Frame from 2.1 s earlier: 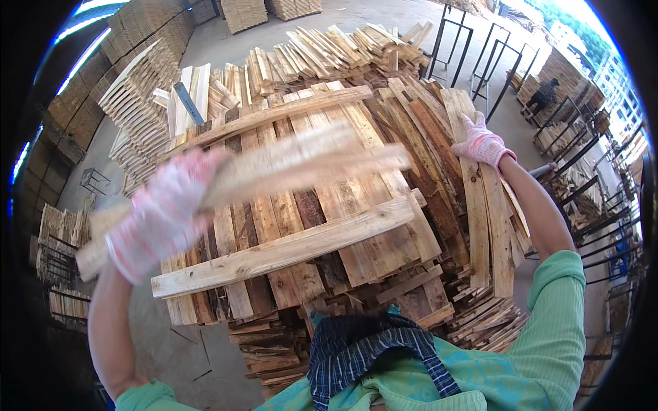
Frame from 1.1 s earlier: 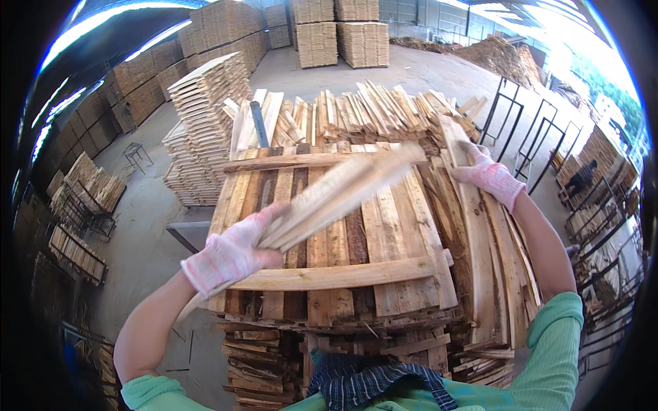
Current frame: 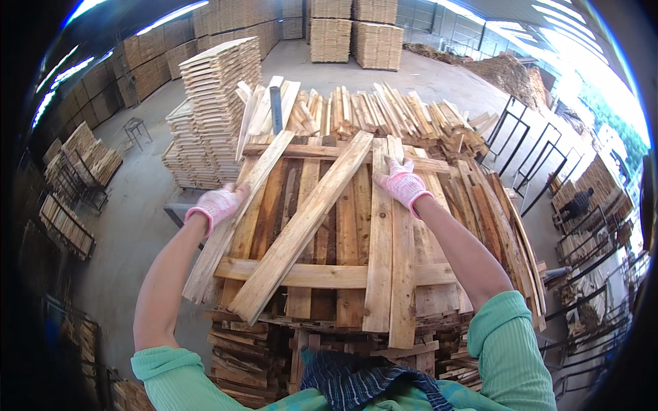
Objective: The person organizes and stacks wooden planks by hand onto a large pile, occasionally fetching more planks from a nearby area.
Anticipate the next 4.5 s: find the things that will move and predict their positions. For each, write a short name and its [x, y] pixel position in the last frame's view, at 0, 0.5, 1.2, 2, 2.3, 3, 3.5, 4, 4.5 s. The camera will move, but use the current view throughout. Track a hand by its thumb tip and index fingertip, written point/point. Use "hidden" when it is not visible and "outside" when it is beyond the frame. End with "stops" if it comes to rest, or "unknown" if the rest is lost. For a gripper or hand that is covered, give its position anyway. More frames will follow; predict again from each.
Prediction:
pale wooden plank: [239, 211] [243, 197] [243, 197] [242, 210] [232, 213] [231, 208] [231, 222] [233, 200] [233, 200]
light tan wooden plank: [303, 221] [290, 235] [330, 228] [288, 220] stops
pair of pale wooden planks: [392, 236] [331, 229] [402, 230] [349, 226] [321, 225] [324, 216] stops
left hand: [249, 190]/[233, 181] [280, 184]/[263, 170] [348, 205]/[334, 171] [244, 192]/[236, 184] [242, 190]/[230, 191] [243, 188]/[224, 184] [224, 250]/[213, 234] [251, 335]/[239, 288] [244, 336]/[248, 285]
right hand: [372, 178]/[389, 156] [315, 162]/[315, 150] [380, 164]/[386, 149] [338, 156]/[350, 153] [316, 157]/[330, 153] [451, 289]/[446, 257] [458, 285]/[449, 258] [355, 299]/[335, 247] [355, 272]/[339, 227]

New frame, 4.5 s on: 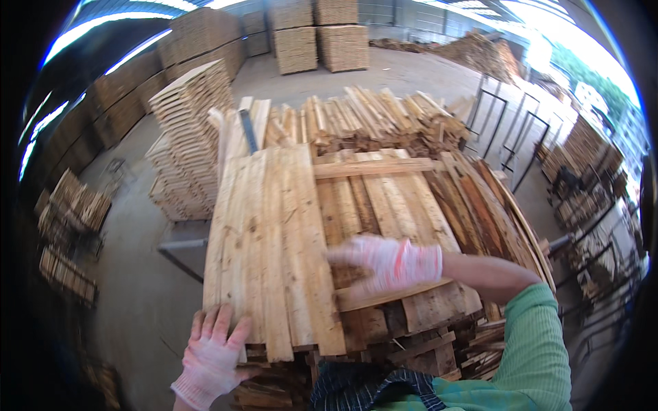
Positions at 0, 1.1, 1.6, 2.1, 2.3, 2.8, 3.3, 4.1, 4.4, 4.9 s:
dark bark-faced plank: hidden hidden [496, 238] [489, 228] [495, 227] [514, 226] [369, 276] [319, 252] [319, 246] [350, 239]
yellowish bark-edged planks: hidden [529, 226] [535, 237] [529, 231] [540, 235] [531, 241] [539, 208] [406, 234] [382, 244] [383, 240]
left hand: [254, 372]/[247, 325] [522, 235]/[494, 211] [508, 241]/[497, 202] [498, 228]/[464, 193] [500, 229]/[468, 194] [509, 200]/[479, 177] [393, 233]/[366, 189] [339, 186]/[318, 173] [347, 187]/[322, 171] [458, 210]/[453, 191]
right hand: [352, 293]/[328, 250] [517, 220]/[520, 218] [526, 227]/[526, 224] [521, 216]/[519, 211] [529, 209]/[526, 194] [513, 216]/[512, 207] [533, 202]/[538, 184] [389, 225]/[400, 214] [363, 237]/[370, 221] [496, 200]/[499, 200]

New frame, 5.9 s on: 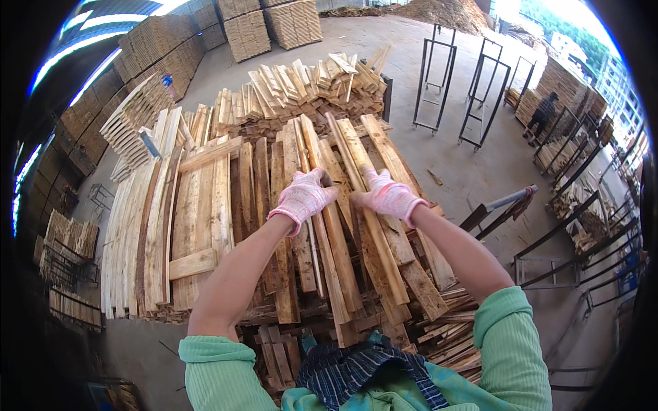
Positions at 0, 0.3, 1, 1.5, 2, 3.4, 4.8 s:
long pinkish-tan plank: [327, 221] [282, 213] [189, 231] [153, 249] [151, 246] [146, 249] [146, 249]
yellow knotty planks: [372, 211] [364, 207] [320, 179] [187, 235] [178, 238] stops
brown wooden plank: hidden hidden hidden hidden [335, 221] [210, 241] [195, 226]
left hand: [329, 195]/[322, 185] [273, 166]/[258, 144] [193, 209]/[181, 188] [162, 228]/[152, 212] [160, 230]/[151, 215] [158, 231]/[153, 215] [108, 280]/[111, 277]
right hand: [354, 198]/[367, 167] [371, 187]/[377, 165] [329, 138]/[331, 136] [199, 213]/[206, 206] [306, 206]/[328, 188] [209, 199]/[219, 173] [204, 191]/[224, 162]

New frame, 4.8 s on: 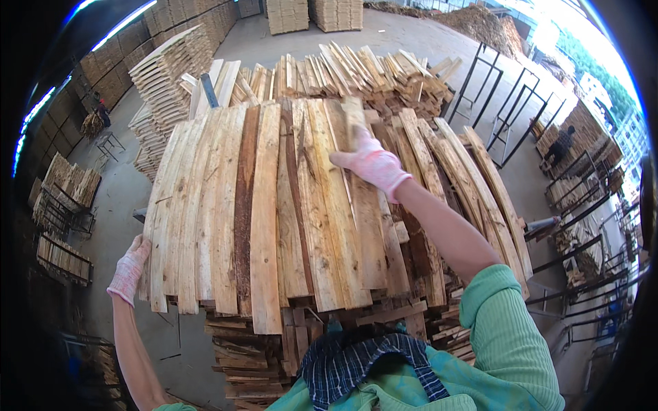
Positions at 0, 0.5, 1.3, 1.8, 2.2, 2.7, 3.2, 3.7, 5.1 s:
pale wooden plank: [152, 211] [152, 211] [154, 207] [153, 218] [169, 200] stops
dark reddish-brown plank: [394, 197] [394, 197] [394, 197] [394, 197] [394, 197] [394, 197] [394, 197] [385, 199] [386, 166]
golden-brown stained plank: hidden hidden hidden hidden hidden [439, 217] [439, 217] [439, 217] [406, 195]
speckled tan plank: hidden hidden hidden hidden hidden [439, 191] [465, 206] [459, 203] [469, 199]
left hand: [144, 244]/[144, 239] [147, 233]/[149, 236] [151, 235]/[145, 240] [155, 234]/[154, 239] [163, 217]/[149, 198] [253, 190]/[248, 167] [412, 256]/[415, 230] [424, 285]/[410, 258] [447, 182]/[460, 161]
right hand: [335, 155]/[352, 130] [331, 155]/[354, 128] [352, 138]/[357, 126] [347, 146]/[363, 127] [353, 144]/[365, 120] [412, 192]/[424, 167] [443, 219]/[444, 188] [435, 192]/[435, 163] [390, 166]/[399, 159]

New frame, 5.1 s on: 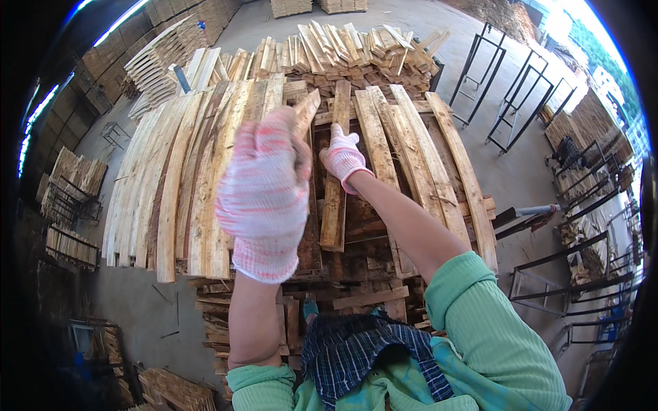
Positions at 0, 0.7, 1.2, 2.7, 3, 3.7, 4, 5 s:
dark reddish-brown plank: [293, 139] [309, 163] [287, 179] [364, 178] [354, 170] hidden hidden hidden
golden-brown stained plank: [335, 170] [324, 180] [336, 177] stops
dark bark-faced plank: hidden hidden hidden [448, 198] [421, 167] [358, 178] stops
speckled tan plank: [382, 175] [382, 175] [384, 179] [403, 161] [403, 161] [403, 161] [403, 161] [436, 215]
bunch of pale long planks: [432, 170] [432, 170] [432, 170] [432, 170] [432, 170] [432, 170] [432, 170] [460, 178]
left hand: [286, 145]/[286, 117] [314, 214]/[331, 183] [281, 258]/[277, 245] [390, 282]/[399, 268] [377, 269]/[383, 247] [368, 279]/[369, 251] [362, 287]/[365, 254] [394, 178]/[391, 163]
right hand: [323, 140]/[339, 132] [306, 167]/[313, 147] [364, 170]/[367, 156] [420, 174]/[423, 145] [391, 138]/[392, 117] [331, 158]/[344, 136] [359, 143]/[370, 132] [433, 152]/[435, 127]

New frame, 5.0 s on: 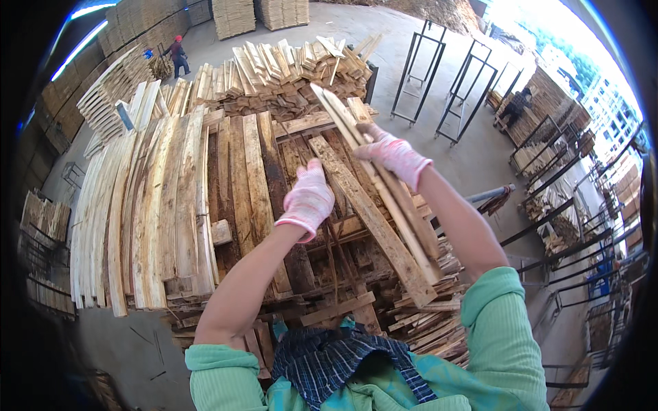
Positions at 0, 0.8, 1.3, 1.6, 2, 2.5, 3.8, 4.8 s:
long pinkish-tan plank: [113, 221] [113, 221] [113, 221] [113, 221] [113, 221] [105, 232] [261, 322] [151, 325]
speckled tan plank: [370, 221] [373, 225] [344, 206] [315, 199] [323, 186] [299, 190] [314, 185] [292, 184]
bunch of pale long planks: [382, 180] [455, 201] [404, 189] [385, 171] [382, 152] stops
left hand: [322, 189]/[319, 174] [366, 167]/[349, 140] [344, 156]/[329, 126] [316, 150]/[304, 133] [139, 183]/[134, 169] [113, 202]/[103, 188] [257, 320]/[243, 312] [138, 319]/[140, 310]
right hand: [357, 157]/[361, 130] [439, 187]/[442, 155] [389, 171]/[391, 144] [358, 156]/[361, 124] [301, 172]/[310, 147] [272, 165]/[287, 145] [289, 161]/[300, 136] [188, 167]/[201, 135]

